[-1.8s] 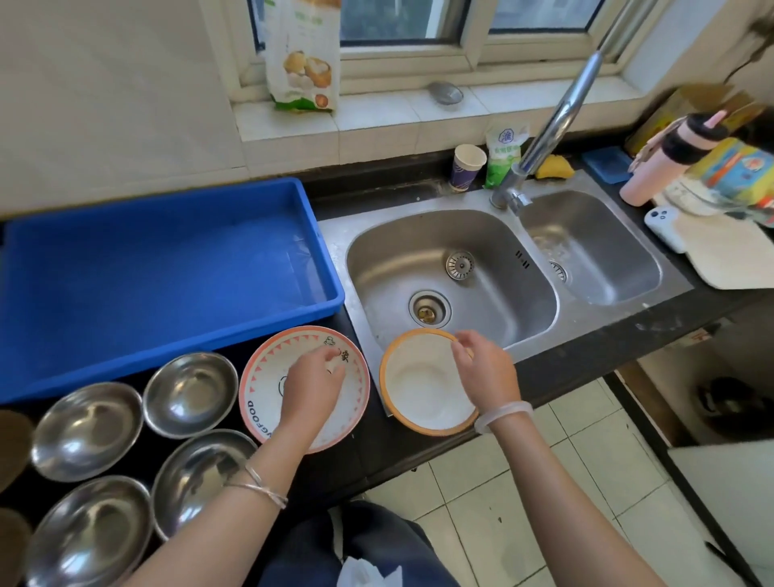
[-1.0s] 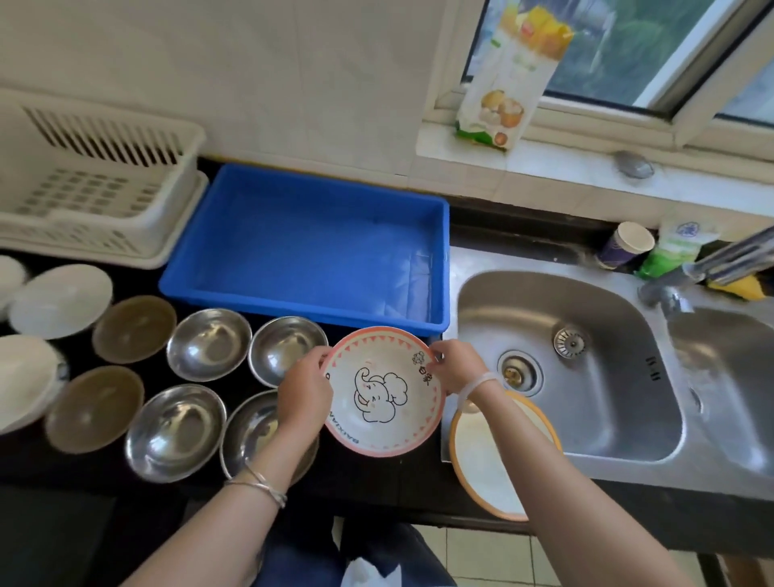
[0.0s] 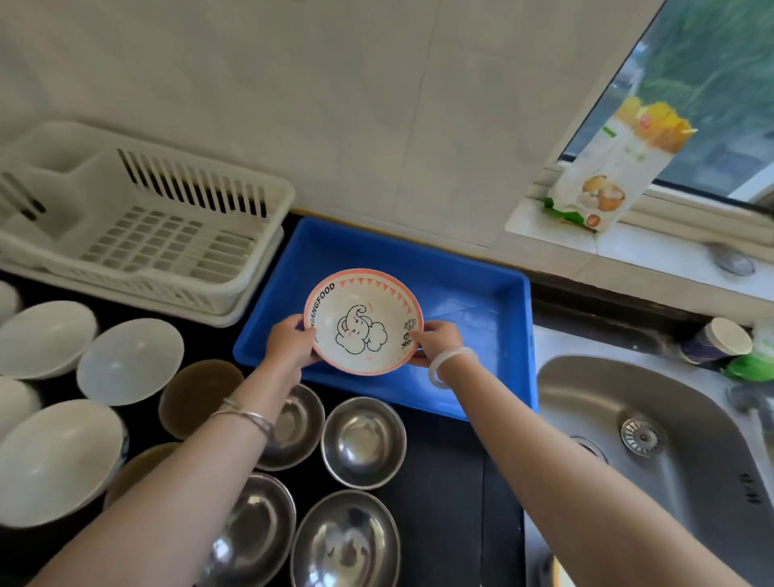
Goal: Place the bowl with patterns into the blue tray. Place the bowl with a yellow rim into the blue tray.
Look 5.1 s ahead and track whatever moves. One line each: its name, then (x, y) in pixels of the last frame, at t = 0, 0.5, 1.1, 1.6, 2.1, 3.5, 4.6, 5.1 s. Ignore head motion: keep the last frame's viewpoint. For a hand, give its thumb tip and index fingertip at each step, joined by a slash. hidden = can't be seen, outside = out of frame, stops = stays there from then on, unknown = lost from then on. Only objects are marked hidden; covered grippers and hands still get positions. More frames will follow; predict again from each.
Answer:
elephant-patterned bowl with red rim: (363, 322) (344, 311) (339, 290) (335, 273) (338, 290) stops
white bowl with yellow rim: (559, 574) (559, 574) (559, 574) (559, 574) (559, 574) (550, 464) (339, 264) (334, 266)
left hand: (312, 330)/(318, 316) (298, 317)/(303, 309) (303, 311)/(297, 297) (307, 299)/(298, 282) (327, 323)/(318, 309) (508, 434)/(508, 431) (300, 276)/(297, 260) (298, 277)/(293, 262)
right hand: (411, 335)/(406, 333) (389, 327)/(387, 323) (374, 316)/(371, 315) (369, 301)/(367, 301) (397, 319)/(388, 319) (615, 477)/(604, 467) (387, 273)/(378, 276) (380, 269)/(372, 265)

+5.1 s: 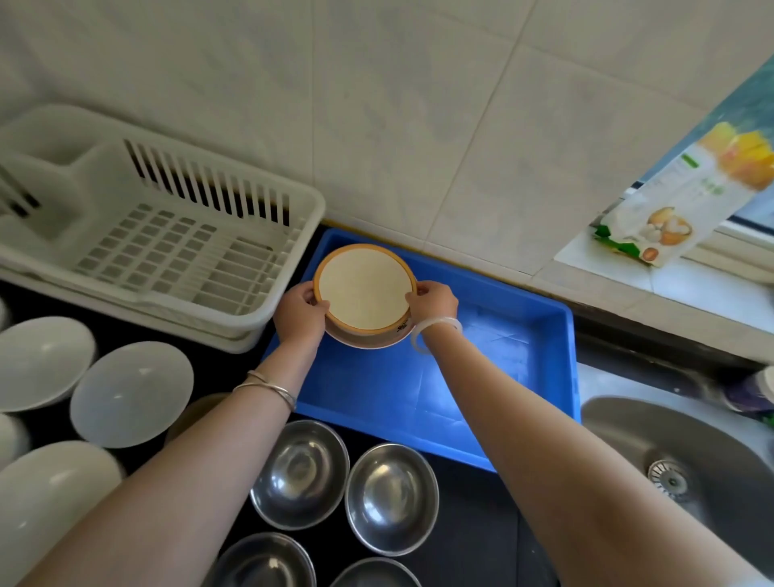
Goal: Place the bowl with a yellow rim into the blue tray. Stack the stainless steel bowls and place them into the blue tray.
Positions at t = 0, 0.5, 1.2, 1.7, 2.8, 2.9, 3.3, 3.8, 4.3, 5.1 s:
stainless steel bowl: (392, 499) (392, 499) (392, 499) (436, 532) (422, 552) (418, 552) (448, 495) (463, 375) (459, 359) (459, 313)
stainless steel bowl: (375, 575) (375, 575) outside (396, 569) (407, 544) (409, 542) (436, 490) (456, 380) (452, 364) (456, 321)
left hand: (323, 301)/(318, 282) (324, 340)/(321, 327) (344, 574)/(361, 562) (377, 544)/(370, 529) (372, 554)/(365, 521) (373, 555)/(363, 520) (397, 483)/(398, 465) (426, 366)/(428, 357) (428, 363)/(428, 361) (439, 333)/(433, 331)
right hand: (415, 296)/(405, 290) (422, 317)/(412, 311) (431, 497)/(422, 491) (481, 521)/(471, 535) (459, 545)/(460, 528) (456, 541)/(452, 525) (488, 484)/(485, 485) (495, 375)/(491, 375) (491, 367)/(483, 368) (487, 331)/(480, 327)

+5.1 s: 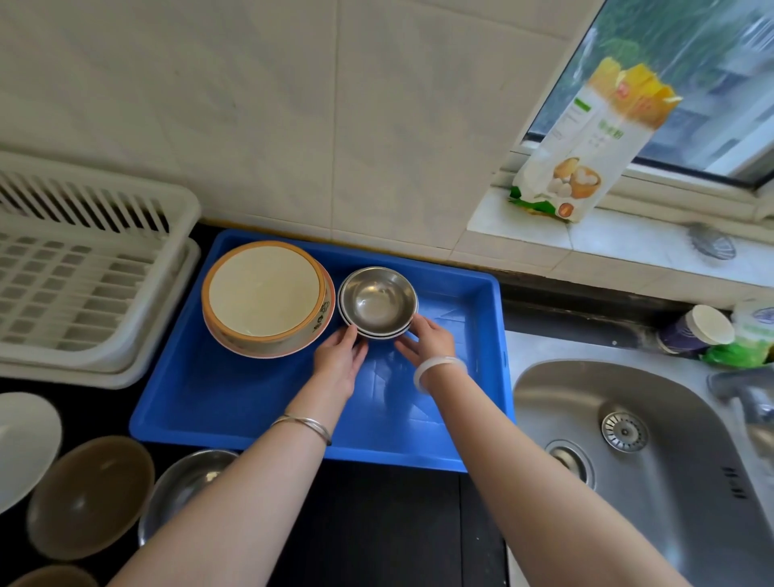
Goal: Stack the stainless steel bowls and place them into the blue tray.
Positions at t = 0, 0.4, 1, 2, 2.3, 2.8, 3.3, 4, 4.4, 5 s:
stainless steel bowl: (187, 493) (187, 493) (187, 493) (193, 579) outside outside (253, 533) (383, 304) (381, 295) (377, 293)
stainless steel bowl: outside outside outside outside outside outside (258, 535) (384, 310) (381, 302) (377, 300)
left hand: (356, 326)/(354, 324) (354, 330)/(348, 326) (270, 494)/(270, 475) outside outside outside (187, 545)/(185, 528) (345, 318)/(354, 318) (351, 316)/(348, 308) (365, 328)/(346, 315)
right hand: (407, 316)/(401, 313) (421, 322)/(414, 315) (328, 470)/(309, 476) (252, 554)/(238, 557) (270, 571)/(267, 580) (272, 565)/(273, 538) (306, 524)/(295, 511) (419, 313)/(410, 305) (422, 302)/(411, 303) (408, 295)/(398, 292)

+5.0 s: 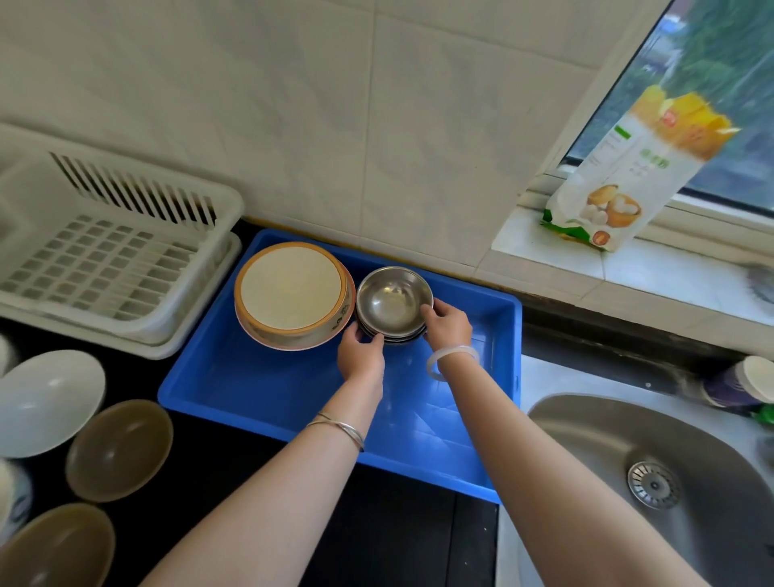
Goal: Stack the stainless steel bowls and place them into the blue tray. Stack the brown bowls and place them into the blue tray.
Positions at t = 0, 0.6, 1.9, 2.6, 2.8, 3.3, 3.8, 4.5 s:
brown bowl: (118, 450) (118, 450) (53, 537) (81, 555) (72, 561) (172, 450) (428, 382) (464, 337)
brown bowl: (57, 548) (57, 548) (65, 578) (82, 564) (76, 567) (177, 454) (427, 386) (462, 342)
left hand: (378, 334)/(363, 319) (307, 407)/(305, 384) outside outside outside/(18, 584) (109, 476)/(116, 459) (394, 385)/(394, 362) (443, 355)/(449, 343)
right hand: (425, 307)/(415, 303) (366, 372)/(354, 372) (106, 512)/(83, 523) (127, 525)/(135, 493) (102, 539)/(108, 519) (222, 450)/(209, 435) (449, 413)/(451, 391) (474, 368)/(471, 355)

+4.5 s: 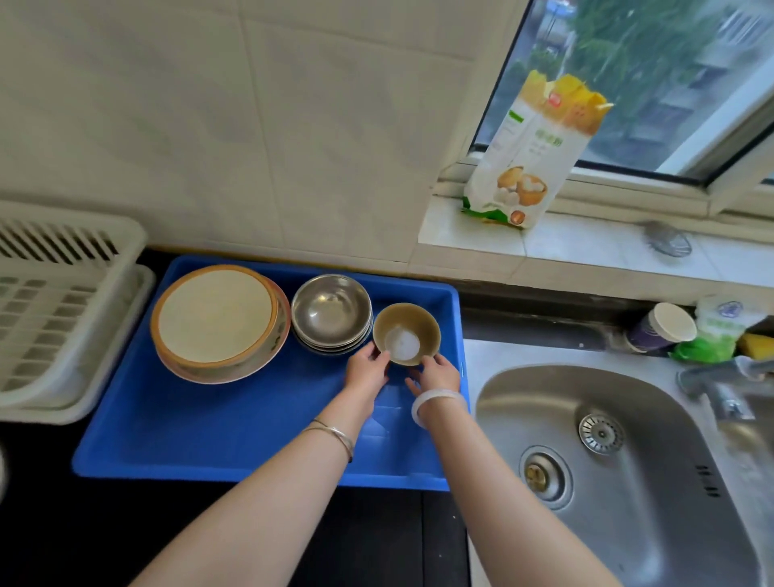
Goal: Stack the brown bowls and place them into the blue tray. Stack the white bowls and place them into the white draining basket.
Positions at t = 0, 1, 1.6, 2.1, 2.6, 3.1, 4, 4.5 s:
left hand: (389, 354)/(394, 341) (333, 380)/(334, 362) outside outside outside outside outside outside
right hand: (421, 361)/(417, 348) (387, 377)/(375, 373) outside/(22, 496) (6, 497)/outside outside outside outside outside

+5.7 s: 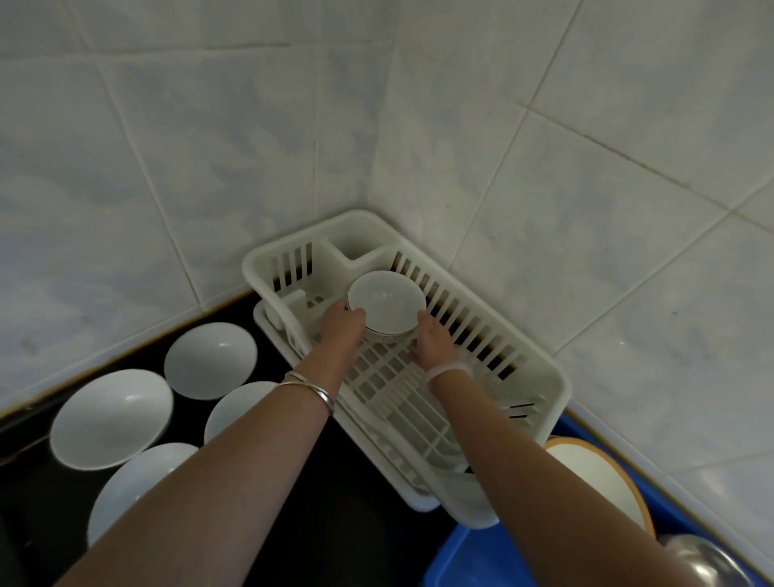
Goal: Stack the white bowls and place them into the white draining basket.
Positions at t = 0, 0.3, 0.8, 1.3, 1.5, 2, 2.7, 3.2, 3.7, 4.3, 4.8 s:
white ceramic bowl: (239, 409) (239, 409) (239, 409) (257, 430) (246, 420) (141, 511) (158, 506) (322, 371) (459, 373) (469, 374) (469, 376)
white ceramic bowl: (135, 487) (135, 487) (135, 487) (166, 501) (167, 499) (162, 517) (169, 512) (327, 383) (457, 383) (465, 384) (465, 385)
left hand: (361, 315)/(358, 306) (356, 308)/(361, 300) (200, 461)/(201, 426) (110, 552)/(79, 508) (110, 547)/(96, 505) (75, 529)/(98, 501) (105, 540)/(105, 505) (266, 380)/(267, 345) (424, 377)/(431, 359) (435, 383)/(441, 365) (434, 369)/(443, 368)
right hand: (420, 309)/(415, 314) (429, 305)/(412, 309) (300, 427)/(291, 455) (292, 453)/(283, 446) (288, 446)/(272, 440) (194, 491)/(198, 497) (191, 505)/(201, 464) (368, 342)/(357, 364) (480, 356)/(487, 358) (490, 353)/(496, 355) (501, 352)/(492, 356)

